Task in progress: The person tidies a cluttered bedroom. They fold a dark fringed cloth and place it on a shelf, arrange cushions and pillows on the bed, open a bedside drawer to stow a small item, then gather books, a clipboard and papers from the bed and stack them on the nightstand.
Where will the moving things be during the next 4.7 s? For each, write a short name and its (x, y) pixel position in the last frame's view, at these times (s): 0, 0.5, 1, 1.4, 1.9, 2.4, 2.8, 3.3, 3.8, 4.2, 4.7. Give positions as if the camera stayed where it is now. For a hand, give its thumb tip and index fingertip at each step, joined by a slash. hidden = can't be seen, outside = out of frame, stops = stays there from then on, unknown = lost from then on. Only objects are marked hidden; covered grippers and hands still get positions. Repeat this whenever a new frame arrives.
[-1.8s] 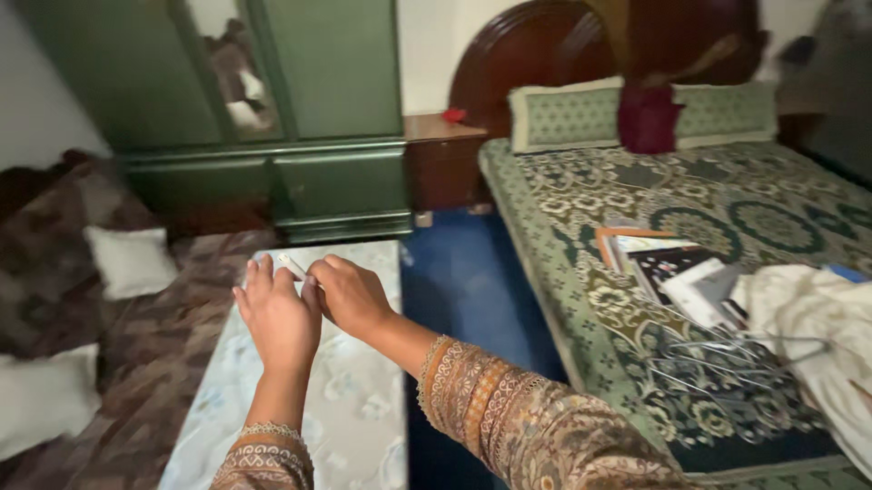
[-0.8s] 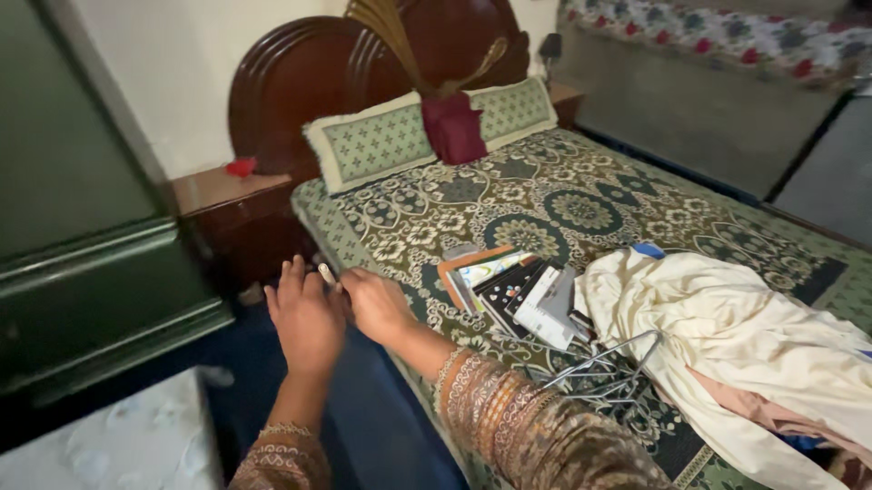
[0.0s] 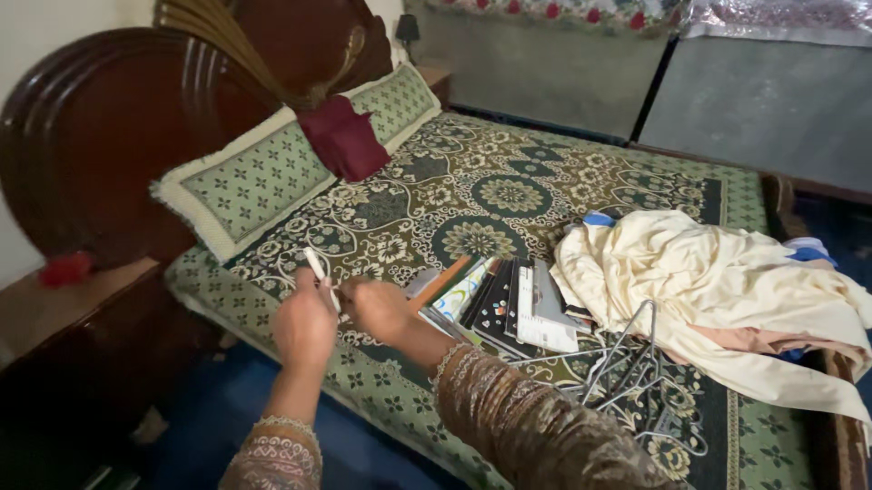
white pen: (322, 278) (351, 213) (363, 206) (352, 218) (298, 237) (105, 222) outside outside (42, 361) (48, 369) (47, 381)
translucent plastic case: (422, 282) (422, 282) (422, 282) (427, 282) (381, 262) (98, 174) outside outside (57, 350) (61, 360) (62, 370)
left hand: (326, 279)/(316, 282) (349, 221)/(342, 225) (359, 212)/(356, 218) (347, 227)/(345, 232) (296, 248)/(300, 257) (117, 231)/(123, 232) outside outside (64, 356)/(67, 364) (75, 363)/(67, 381) (66, 376)/(67, 390)
right hand: (346, 307)/(350, 301) (365, 238)/(369, 239) (408, 245)/(412, 247) (409, 304)/(415, 289) (375, 284)/(376, 269) (108, 211)/(97, 197) outside (23, 343)/outside (88, 383)/(87, 381) (90, 368)/(96, 369) (107, 363)/(100, 358)

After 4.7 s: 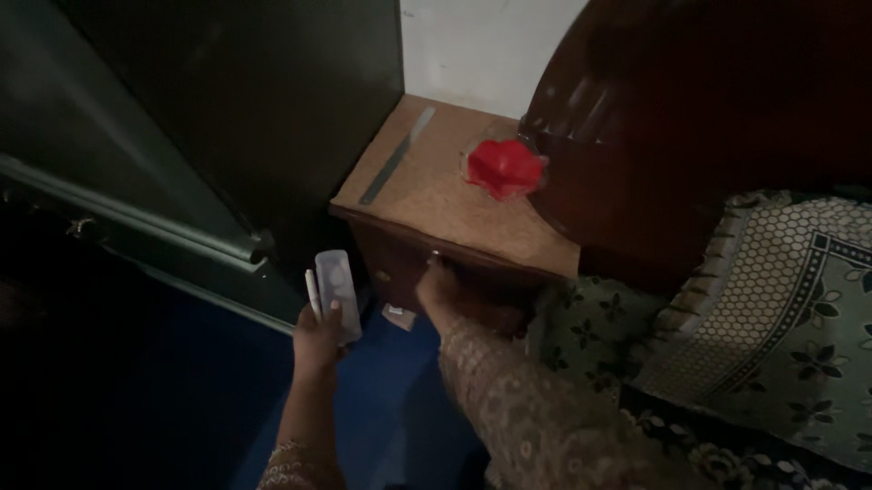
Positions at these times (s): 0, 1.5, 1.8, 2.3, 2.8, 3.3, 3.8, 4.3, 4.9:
white pen: (313, 294) (369, 263) (369, 263) (369, 263) hidden hidden hidden hidden hidden
translucent plastic case: (338, 295) (368, 261) (368, 261) (368, 261) hidden hidden hidden hidden hidden
dark wooden drawer: (441, 261) (413, 329) (411, 332) (413, 332) (433, 275) (437, 266) (455, 269) (455, 269) hidden
left hand: (335, 302)/(330, 305) (356, 286)/(343, 268) (350, 300)/(346, 298) (329, 298)/(322, 301) (406, 261)/(399, 252) (400, 266)/(377, 243) (355, 231)/(326, 195) (282, 153)/(249, 96) outside
right hand: (422, 278)/(429, 262) (380, 373)/(399, 340) (380, 374)/(398, 343) (383, 374)/(396, 344) (410, 300)/(407, 287) (416, 282)/(420, 265) (386, 248)/(388, 211) (290, 100)/outside unknown

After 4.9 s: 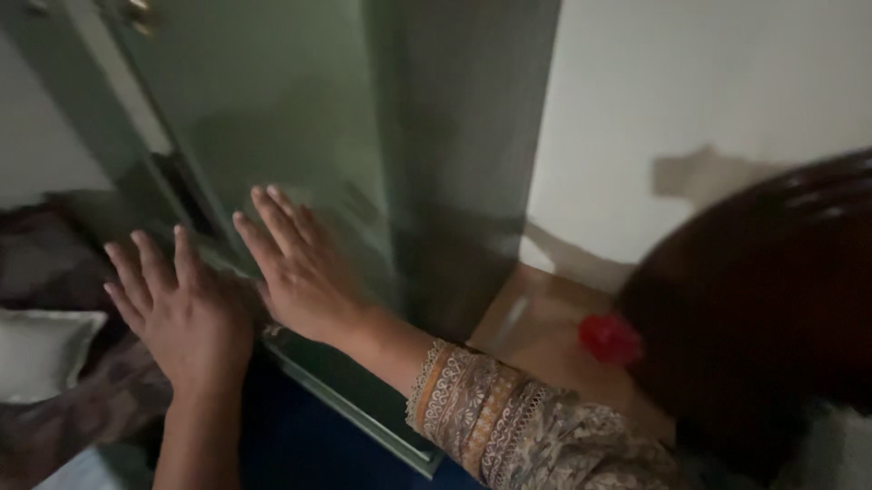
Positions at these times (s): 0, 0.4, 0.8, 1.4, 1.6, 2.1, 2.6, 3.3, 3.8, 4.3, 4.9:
left hand: (217, 271)/(177, 233) (22, 335)/outside outside unknown
right hand: (254, 279)/(241, 214) (79, 319)/(32, 268) outside unknown

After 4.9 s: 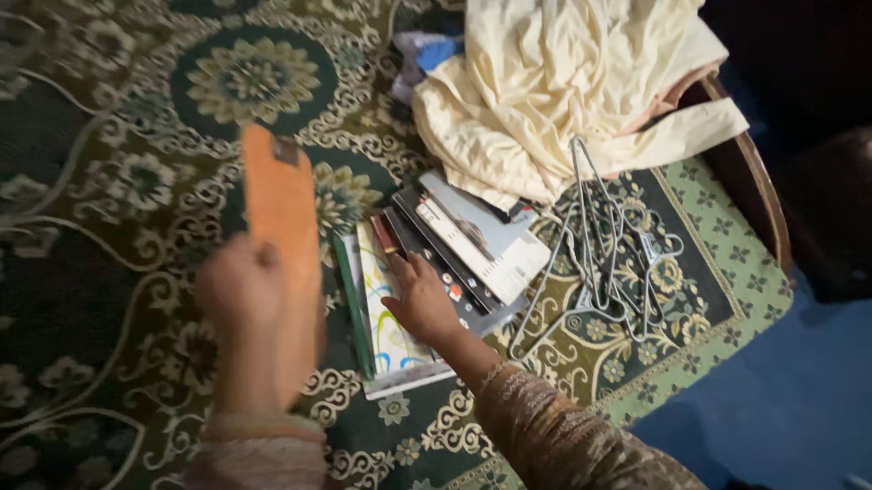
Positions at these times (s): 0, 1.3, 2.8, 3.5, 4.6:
orange clipboard: (282, 259) (524, 338) (547, 337) stops
silver magazine with Coke advert: hidden hidden hidden (324, 379) (439, 304)
document file with green spine: (358, 306) (358, 306) (348, 304) (323, 281) (372, 295)
left hand: (273, 247)/(261, 261) (463, 289)/(444, 267) (356, 302)/(345, 315) (299, 269)/(291, 263) (370, 302)/(362, 292)
right hand: (387, 303)/(399, 257) (589, 369)/(575, 377) (496, 333)/(517, 319) (480, 314)/(495, 298) (442, 338)/(453, 334)

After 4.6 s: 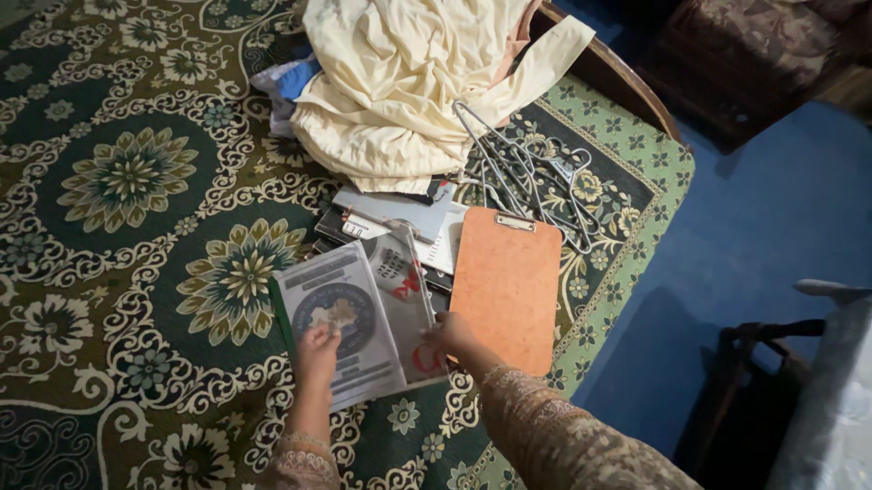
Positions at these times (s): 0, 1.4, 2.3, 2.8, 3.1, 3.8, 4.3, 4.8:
silver magazine with Coke advert: (403, 302) (328, 329) (341, 324) (435, 269) (499, 289) (497, 313) (500, 308) (498, 304)
left hand: (337, 330)/(328, 325) (301, 354)/(278, 344) (306, 344)/(295, 349) (397, 285)/(393, 278) (466, 293)/(463, 276) (459, 320)/(451, 307) (462, 315)/(450, 299) (460, 305)/(447, 293)
right hand: (419, 331)/(428, 323) (385, 334)/(394, 326) (385, 329)/(391, 309) (493, 278)/(483, 278) (551, 282)/(560, 281) (515, 225)/(516, 224) stops

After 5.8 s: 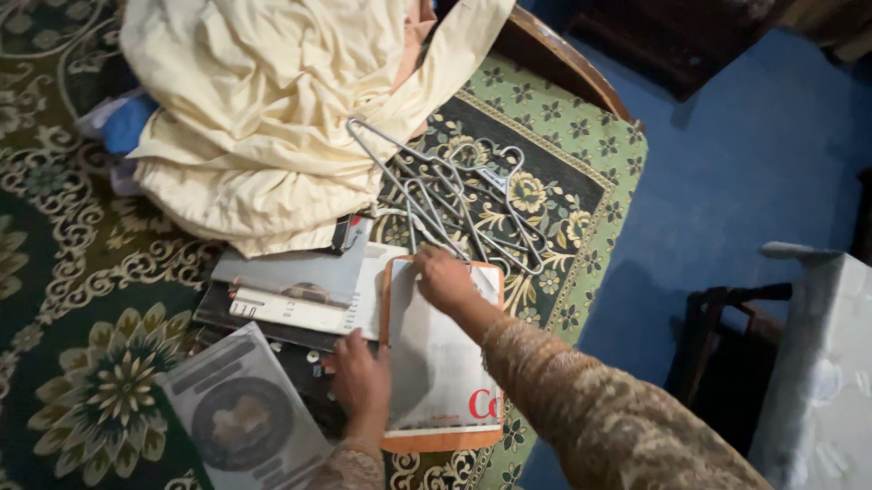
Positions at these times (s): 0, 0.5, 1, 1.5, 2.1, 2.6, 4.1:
document file with green spine: (243, 419) (251, 423) (275, 391) (451, 330) (440, 365) (442, 357) (427, 353)
left hand: (383, 348)/(360, 334) (233, 463)/(187, 478) (230, 449)/(230, 435) (398, 352)/(388, 329) (390, 385)/(387, 368) (392, 377)/(387, 360) (388, 363)/(365, 359)
right hand: (422, 278)/(418, 268) (300, 425)/(312, 398) (331, 379)/(339, 373) (501, 346)/(500, 337) (467, 276)/(465, 265) (449, 268)/(455, 269) (477, 300)/(478, 303)

